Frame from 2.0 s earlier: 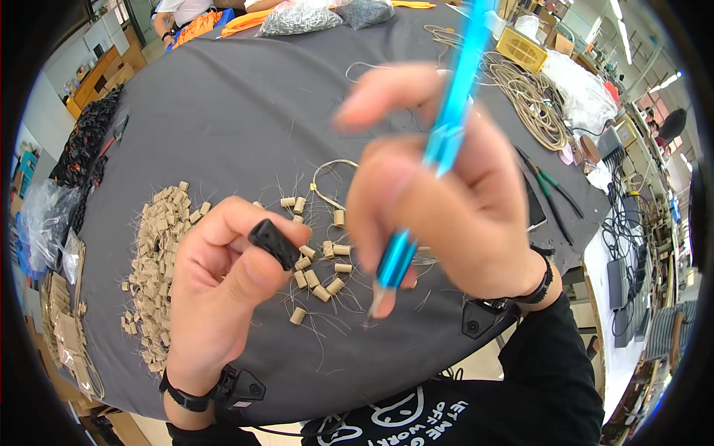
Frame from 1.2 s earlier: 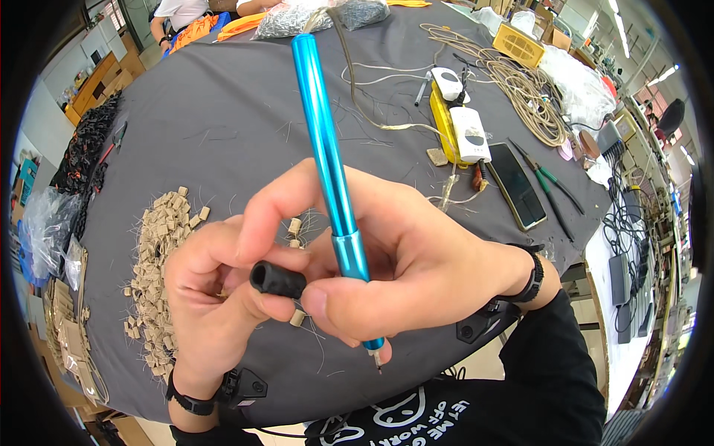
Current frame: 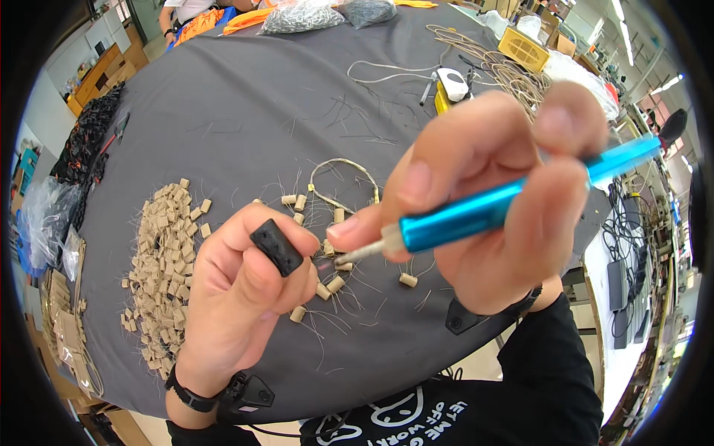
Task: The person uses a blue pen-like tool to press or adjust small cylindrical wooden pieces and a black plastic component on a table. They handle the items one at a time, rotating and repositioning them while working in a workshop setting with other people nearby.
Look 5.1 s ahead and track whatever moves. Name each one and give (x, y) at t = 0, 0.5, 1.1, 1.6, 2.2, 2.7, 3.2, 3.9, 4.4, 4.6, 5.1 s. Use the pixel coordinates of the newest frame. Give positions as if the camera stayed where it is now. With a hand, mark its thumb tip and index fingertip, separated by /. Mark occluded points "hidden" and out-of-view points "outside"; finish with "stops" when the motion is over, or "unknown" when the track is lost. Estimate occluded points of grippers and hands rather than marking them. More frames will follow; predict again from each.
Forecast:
blue pen-like heating tool: (504, 203) (506, 243) (495, 245) (495, 245) (491, 245) (394, 171) (348, 202) (346, 213) (345, 200) (341, 203) (365, 195)
small black cylindrical sleeve: (277, 248) (280, 254) (282, 255) (283, 255) (282, 256) (249, 247) (278, 265) (298, 288) (278, 264) (286, 265) (176, 223)
left hand: (240, 265)/(305, 245) (253, 270)/(300, 247) (260, 268)/(297, 251) (268, 254)/(297, 243) (267, 262)/(296, 247) (248, 275)/(268, 225) (288, 284)/(280, 241) (301, 283)/(287, 254) (263, 288)/(289, 235) (264, 290)/(302, 241) (197, 235)/(192, 218)
right hand: (607, 172)/(570, 80) (565, 302)/(552, 196) (550, 310)/(540, 197) (552, 313)/(542, 199) (545, 310)/(537, 201) (362, 221)/(329, 164) (330, 284)/(286, 223) (336, 296)/(293, 242) (325, 290)/(296, 233) (329, 299)/(290, 237) (328, 279)/(287, 194)

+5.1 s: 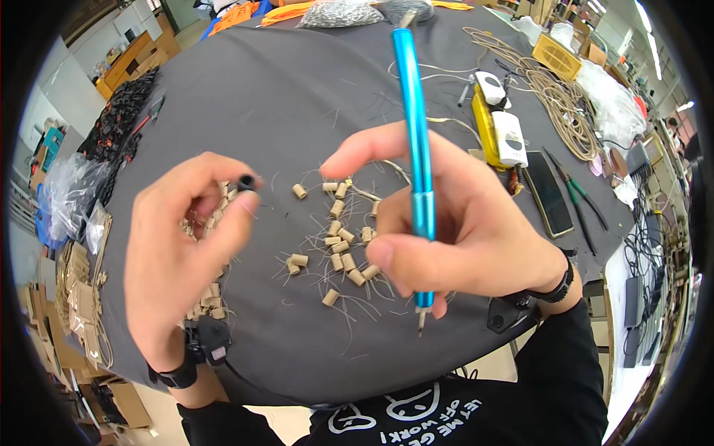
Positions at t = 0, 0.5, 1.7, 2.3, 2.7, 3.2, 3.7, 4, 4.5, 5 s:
blue pen-like heating tool: (421, 178) (428, 159) (422, 151) (440, 120) (439, 110) (426, 139) (421, 155) (419, 159) (431, 139) (586, 156)
small black cylindrical sleeve: (245, 183) (237, 241) (113, 309) (89, 339) stops
small tan cylinder with threads: (299, 191) (299, 191) (299, 191) (299, 191) (303, 171) (339, 169) (368, 209) (363, 205) (339, 193) (355, 212)
left hand: (242, 210)/(238, 193) (235, 248)/(220, 241) (117, 305)/(112, 299) (289, 204)/(277, 188) (303, 189)/(291, 174) (332, 208)/(320, 136) (351, 228)/(370, 155) (347, 224)/(363, 158) (350, 220)/(353, 152) (376, 244)/(375, 172)
right hand: (381, 256)/(344, 174) (393, 219)/(365, 150) (386, 177)/(371, 135) (423, 101)/(407, 135) (412, 128)/(404, 139) (381, 206)/(355, 164) (390, 205)/(361, 197) (391, 195)/(357, 204) (408, 153)/(375, 152) (642, 152)/(613, 94)

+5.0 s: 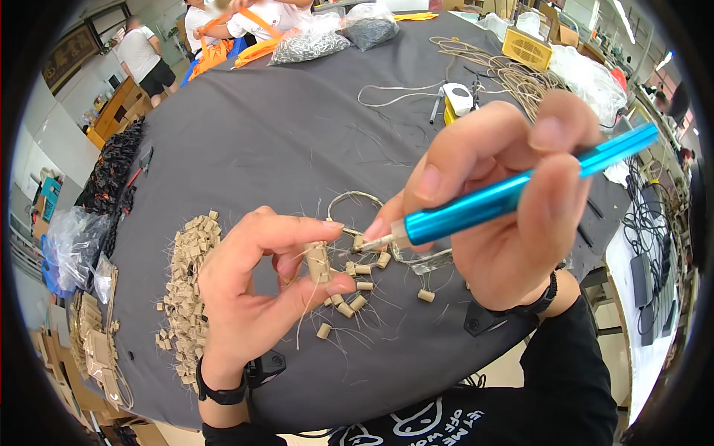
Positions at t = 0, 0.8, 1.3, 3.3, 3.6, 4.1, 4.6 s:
blue pen-like heating tool: (515, 192) (499, 248) (488, 248) (485, 246) (487, 245) (485, 246) (500, 229)
small tan cylinder with threads: (318, 262) (331, 279) stops
left hand: (345, 284)/(327, 228) (354, 295)/(338, 239) (342, 300)/(311, 251) (355, 294)/(346, 242) (356, 296)/(350, 241) (358, 295)/(356, 243) (345, 303)/(326, 243)
right hand: (591, 169)/(546, 112) (588, 290)/(572, 185) (593, 302)/(576, 194) (603, 289)/(552, 178) (608, 286)/(557, 170) (606, 284)/(553, 173) (626, 201)/(551, 99)

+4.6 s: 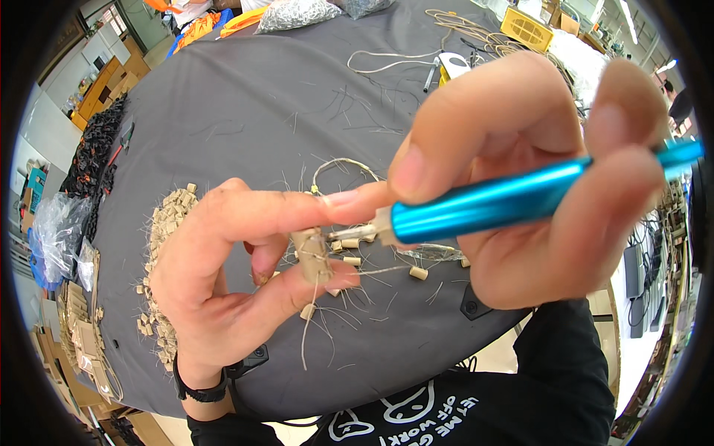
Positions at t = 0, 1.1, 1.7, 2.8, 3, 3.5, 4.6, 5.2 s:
blue pen-like heating tool: (535, 193) (332, 162) (497, 143) (553, 106) (556, 121) (569, 206) (540, 202) (537, 199)
small tan cylinder with threads: (312, 256) (315, 225) (283, 229) (273, 241) (279, 235) (306, 241) (297, 240) (300, 240)
left hand: (329, 285)/(304, 211) (274, 239)/(287, 201) (327, 248)/(275, 181) (325, 304)/(276, 192) (328, 288)/(277, 193) (347, 272)/(300, 194) (353, 268)/(295, 195) (349, 275)/(265, 179)
right hand: (674, 172)/(600, 36) (315, 249)/(310, 190) (496, 48)/(416, 26) (646, 94)/outside (650, 107)/(609, 10) (675, 155)/(646, 69) (673, 213)/(611, 73) (662, 210)/(610, 88)

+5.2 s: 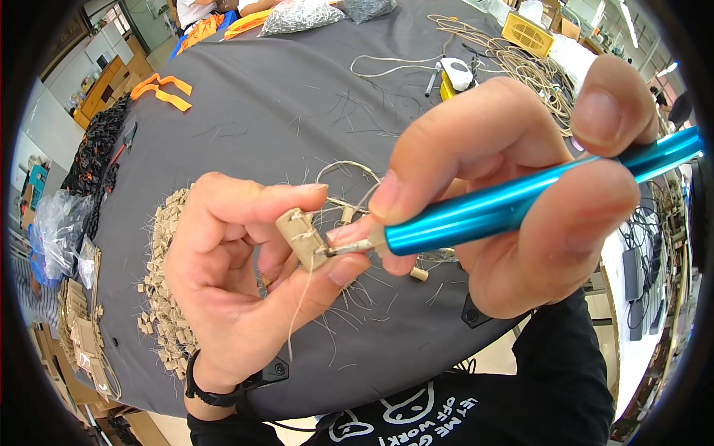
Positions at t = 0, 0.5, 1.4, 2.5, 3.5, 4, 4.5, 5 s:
blue pen-like heating tool: (529, 198) (528, 201) (526, 201) (547, 192) (620, 205) (606, 222) (587, 222) (585, 216)
left hand: (350, 273)/(268, 180) (351, 273)/(262, 177) (347, 271)/(281, 186) (343, 270)/(278, 198) (264, 244)/(354, 206) (264, 273)/(361, 213) (260, 262)/(350, 210) (251, 256)/(357, 196)
right hand: (652, 207)/(599, 91) (662, 201)/(597, 84) (661, 192)/(597, 82) (663, 181)/(614, 72) (682, 217)/(635, 135) (681, 211)/(648, 139) (673, 217)/(642, 146) (650, 213)/(636, 112)

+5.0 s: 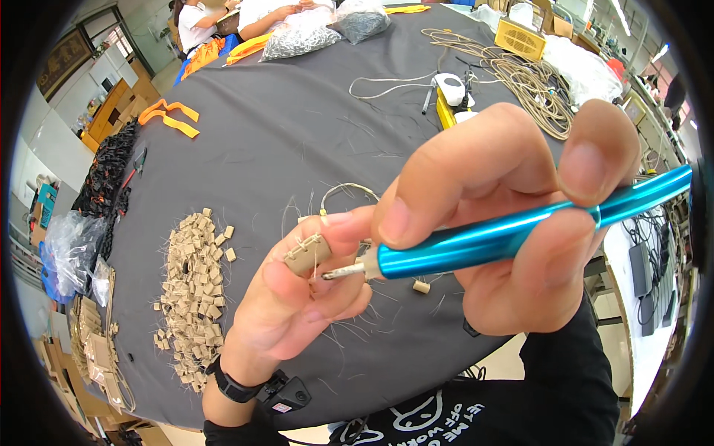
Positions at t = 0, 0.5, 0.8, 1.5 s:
blue pen-like heating tool: (522, 232) (482, 240) (493, 185) (381, 185)
small tan cylinder with threads: (307, 255) (304, 262) (318, 258) (295, 245)
left hand: (265, 272)/(352, 220) (260, 283)/(339, 236) (300, 278)/(356, 230) (279, 266)/(328, 211)
right hand: (592, 222)/(577, 130) (567, 249)/(542, 95) (544, 106)/(487, 15) (345, 239)/(345, 234)

